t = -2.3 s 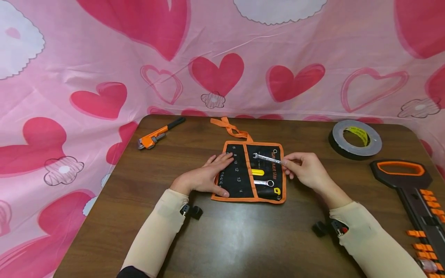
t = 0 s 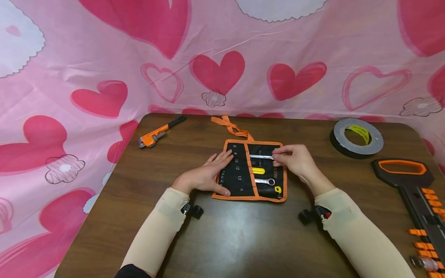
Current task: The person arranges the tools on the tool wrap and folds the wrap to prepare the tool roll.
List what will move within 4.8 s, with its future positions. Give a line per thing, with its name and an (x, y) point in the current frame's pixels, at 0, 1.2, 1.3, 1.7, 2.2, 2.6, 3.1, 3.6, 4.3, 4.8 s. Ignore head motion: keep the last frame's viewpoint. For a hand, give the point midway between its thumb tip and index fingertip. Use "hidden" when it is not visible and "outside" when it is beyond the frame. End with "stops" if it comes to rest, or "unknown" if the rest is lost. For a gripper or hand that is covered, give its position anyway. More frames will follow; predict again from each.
left hand: (233, 175) (233, 174) (233, 175) (232, 175) (234, 180) (232, 195) (229, 196) (231, 195) (229, 193) (230, 189)
right hand: (273, 155) (257, 153) (256, 154) (260, 154) (282, 167) (280, 188) (278, 198) (275, 201) (277, 198) (275, 196)

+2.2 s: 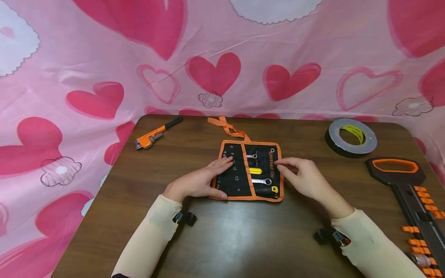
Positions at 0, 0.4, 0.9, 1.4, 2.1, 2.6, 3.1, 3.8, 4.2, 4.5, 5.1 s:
left hand: (231, 180) (229, 195) (226, 196) (228, 195) (226, 193) (227, 190) (228, 182) (224, 187) (225, 185) (224, 183) (225, 179)
right hand: (278, 167) (277, 188) (274, 198) (272, 201) (273, 198) (272, 196) (272, 190) (272, 186) (272, 184) (276, 187) (272, 189)

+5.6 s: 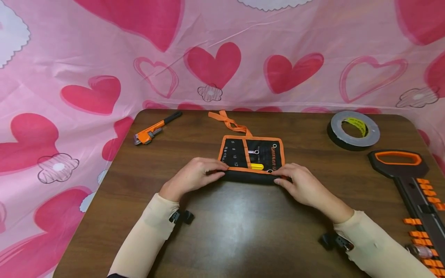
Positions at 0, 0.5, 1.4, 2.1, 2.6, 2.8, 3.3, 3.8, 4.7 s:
left hand: (226, 175) (226, 182) (227, 174) (226, 178) (227, 174) (227, 172) (227, 167) (229, 165) (232, 162)
right hand: (274, 179) (275, 177) (275, 179) (275, 177) (276, 173) (276, 172) (277, 167) (277, 165) (278, 163)

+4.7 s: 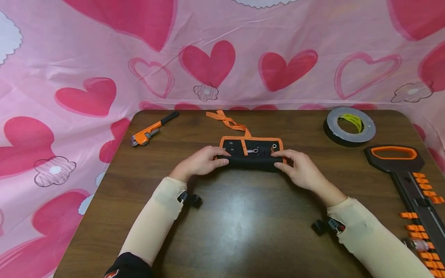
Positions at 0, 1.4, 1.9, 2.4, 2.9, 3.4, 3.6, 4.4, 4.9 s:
left hand: (229, 161) (229, 157) (229, 158) (230, 155) (227, 161) (227, 158) (227, 156) (229, 152) (229, 148)
right hand: (275, 161) (274, 157) (271, 163) (272, 162) (272, 161) (273, 154) (272, 152) (274, 149) (275, 144)

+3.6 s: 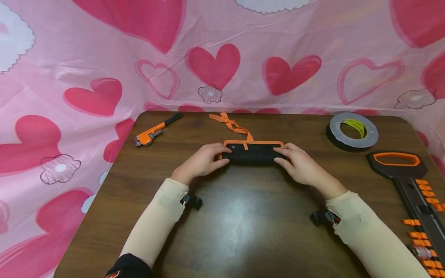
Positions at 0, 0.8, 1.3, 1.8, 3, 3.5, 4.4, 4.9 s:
left hand: (230, 158) (232, 154) (232, 150) (232, 146) (235, 144) stops
right hand: (275, 155) (277, 152) (278, 147) (277, 144) (278, 149) stops

